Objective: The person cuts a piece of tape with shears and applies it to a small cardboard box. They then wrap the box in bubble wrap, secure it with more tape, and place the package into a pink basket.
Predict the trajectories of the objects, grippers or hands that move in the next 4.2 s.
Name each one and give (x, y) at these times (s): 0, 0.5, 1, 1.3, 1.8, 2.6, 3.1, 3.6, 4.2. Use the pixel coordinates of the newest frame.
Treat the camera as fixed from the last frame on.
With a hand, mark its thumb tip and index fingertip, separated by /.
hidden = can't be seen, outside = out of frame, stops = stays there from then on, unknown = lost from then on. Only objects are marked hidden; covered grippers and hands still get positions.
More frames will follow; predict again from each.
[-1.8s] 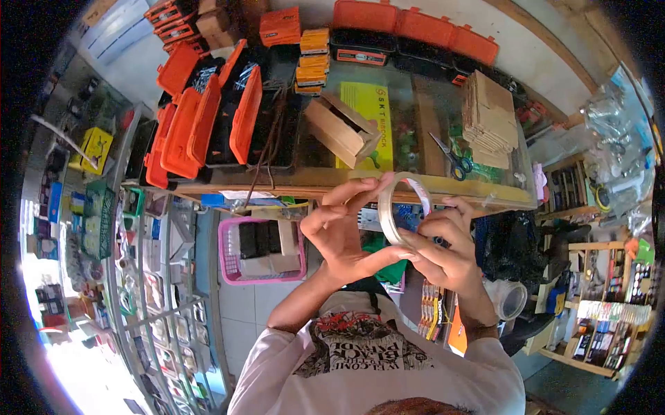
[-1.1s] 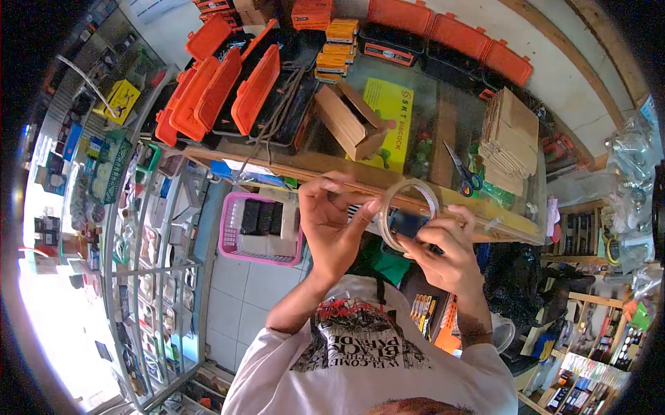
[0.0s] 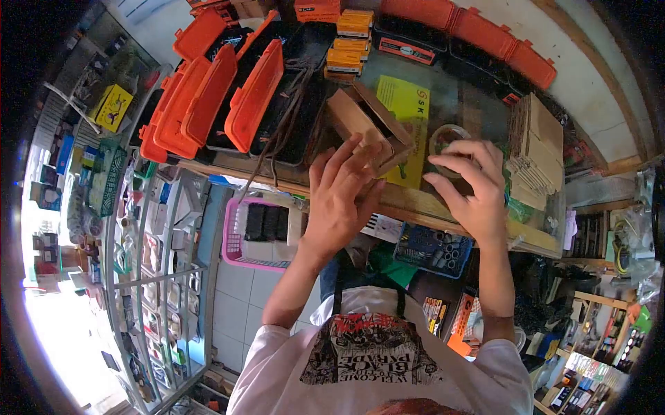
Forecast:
small cardboard box: (369, 127) (365, 122) (369, 121) (368, 121) (365, 119) (365, 122) (367, 119) (384, 137) (389, 144)
left hand: (379, 182)/(370, 169) (383, 176)/(378, 159) (380, 179)/(379, 165) (381, 179)/(382, 157) (381, 185)/(386, 167) (378, 187)/(379, 178) (384, 180)/(383, 169) (364, 189)/(371, 170) (370, 202)/(377, 182)
right hand: (433, 181)/(435, 159) (407, 163)/(407, 145) (411, 160)/(408, 145) (416, 159)/(412, 149) (410, 149)/(408, 141) (399, 151)/(393, 143) (385, 133)/(377, 113) (379, 102)/(380, 99) (387, 107)/(393, 105)

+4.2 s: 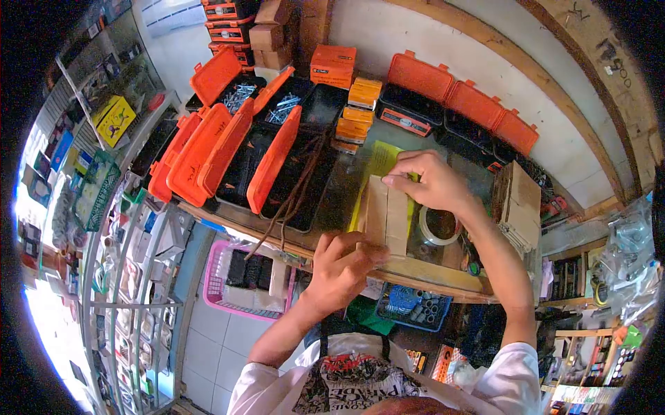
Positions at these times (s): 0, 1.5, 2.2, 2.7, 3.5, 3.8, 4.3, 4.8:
left hand: (367, 268)/(378, 252) (364, 258)/(383, 251) (363, 262)/(376, 258) (364, 261)/(376, 257) (370, 269)/(365, 244) (369, 270)/(366, 240) (382, 264)/(387, 250) (389, 274)/(395, 243)
right hand: (388, 182)/(393, 180) (384, 178)/(385, 180) (390, 181)/(398, 178) (391, 177)/(397, 175) (374, 267)/(368, 239) (385, 259)/(390, 263) (407, 164)/(402, 136) (396, 172)/(391, 143)

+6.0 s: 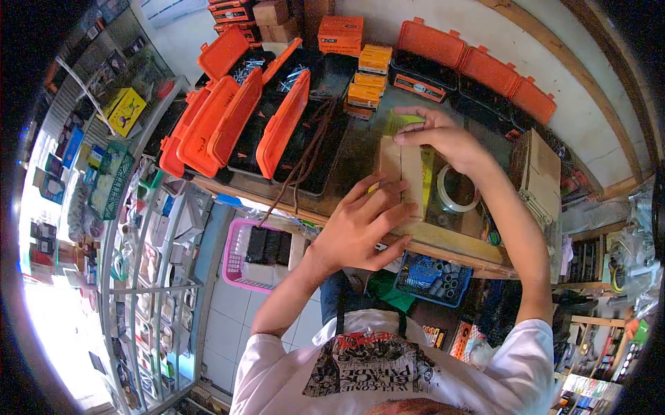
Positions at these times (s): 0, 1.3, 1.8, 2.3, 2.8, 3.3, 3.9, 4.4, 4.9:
small cardboard box: (400, 174) (398, 176) (391, 181) (388, 181) (389, 178) (387, 177) (388, 175) (385, 173) (395, 182)
left hand: (407, 238)/(414, 205) (399, 228)/(406, 213) (396, 231)/(387, 196) (391, 227)/(387, 199) (392, 226)/(386, 204) (392, 224)/(385, 204) (394, 224)/(386, 199) (393, 219)/(383, 199) (404, 227)/(401, 207)
right hand: (398, 141)/(395, 113) (403, 144)/(407, 143) (410, 152)/(415, 154) (409, 153)/(413, 154) (421, 149)/(415, 137) (442, 184)/(420, 158) (450, 180)/(427, 149) (436, 189)/(423, 151) (525, 321)/(530, 306)

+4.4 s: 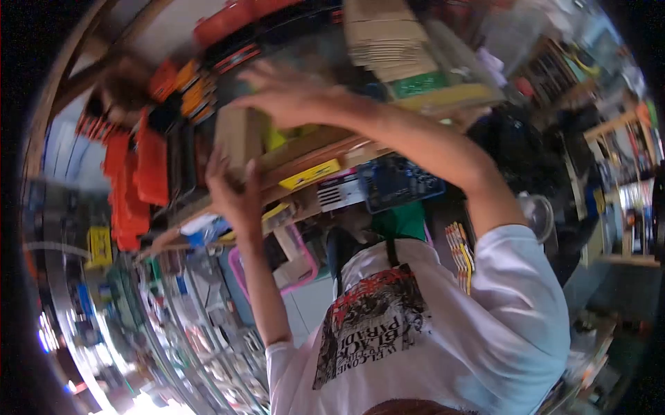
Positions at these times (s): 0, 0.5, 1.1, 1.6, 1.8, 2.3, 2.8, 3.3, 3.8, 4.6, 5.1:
black bubble wrap sheet: hidden hidden hidden hidden hidden (595, 146) (629, 115) (390, 285) (326, 293) (246, 308) (229, 294)
large crumpled black bubble wrap: (509, 145) (509, 145) (539, 146) (524, 155) (526, 153) (528, 161) stops
left hand: (252, 162)/(226, 157) (248, 162)/(228, 152) (312, 154)/(297, 131) (483, 208)/(488, 178) (453, 225)/(460, 202) (416, 208)/(416, 190) (469, 226)/(473, 200) (327, 261)/(352, 253) (279, 259)/(286, 221) (219, 330)/(223, 334) (195, 297)/(199, 294)
right hand: (275, 114)/(232, 103) (484, 153)/(476, 135) (594, 123)/(596, 117) (538, 158)/(550, 133) (526, 192)/(531, 167) (567, 150)/(573, 152) unknown

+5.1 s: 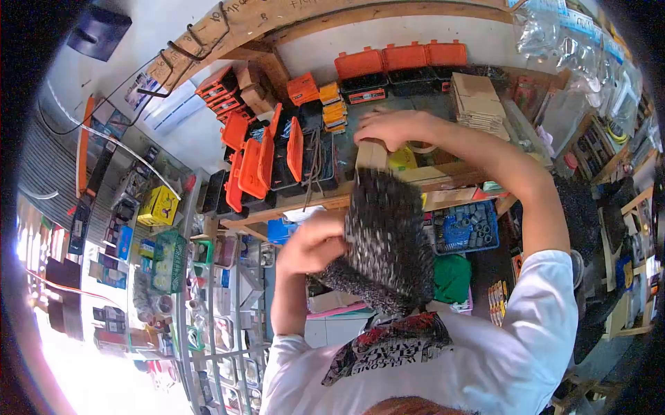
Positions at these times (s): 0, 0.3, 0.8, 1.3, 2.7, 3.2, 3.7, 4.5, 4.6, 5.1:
roll of clear tape: (421, 144) (421, 144) (421, 144) (421, 144) (527, 142) stops
small cardboard box: (372, 154) (388, 100) (451, 65) (432, 93) (434, 100) hidden hidden hidden hidden (455, 53)
black bubble wrap sheet: (382, 241) (401, 199) (392, 151) (411, 258) (444, 277) (416, 133) (393, 120) (393, 135) (392, 135) (404, 135)
left hand: (342, 242)/(357, 235) (353, 143)/(358, 129) (337, 105)/(335, 95) (350, 274)/(344, 292) (403, 286)/(404, 264) (365, 85)/(354, 86) (423, 152)/(408, 123) (410, 158)/(393, 137) (410, 157)/(393, 136) (417, 159)/(403, 138)
right hand: (387, 149)/(365, 145) (410, 106)/(394, 88) (464, 75)/(459, 45) (441, 106)/(443, 84) (533, 155)/(533, 147) (489, 80)/(460, 80) (408, 46)/(418, 50) (433, 103)/(428, 82) (429, 92)/(428, 75) (460, 45)/(460, 53)

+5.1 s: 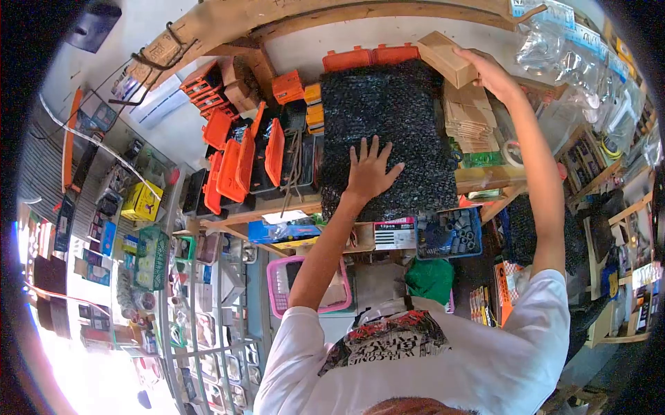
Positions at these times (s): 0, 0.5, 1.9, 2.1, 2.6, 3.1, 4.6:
small cardboard box: (449, 59) (401, 132) (389, 163) (389, 164) (388, 162) (387, 163) (387, 150)
black bubble wrap sheet: (389, 141) (390, 167) (390, 167) (390, 167) (390, 167) (390, 167) (389, 146)
left hand: (401, 166)/(388, 144) (397, 216)/(400, 186) (376, 185)/(359, 153) (367, 179)/(361, 155) (364, 177)/(364, 159) (364, 177)/(364, 160) (373, 165)/(373, 156)
right hand: (456, 51)/(454, 59) (410, 133)/(405, 116) (399, 175)/(388, 149) (401, 175)/(388, 147) (409, 168)/(413, 128) (416, 169)/(417, 154) (399, 166)/(389, 145)

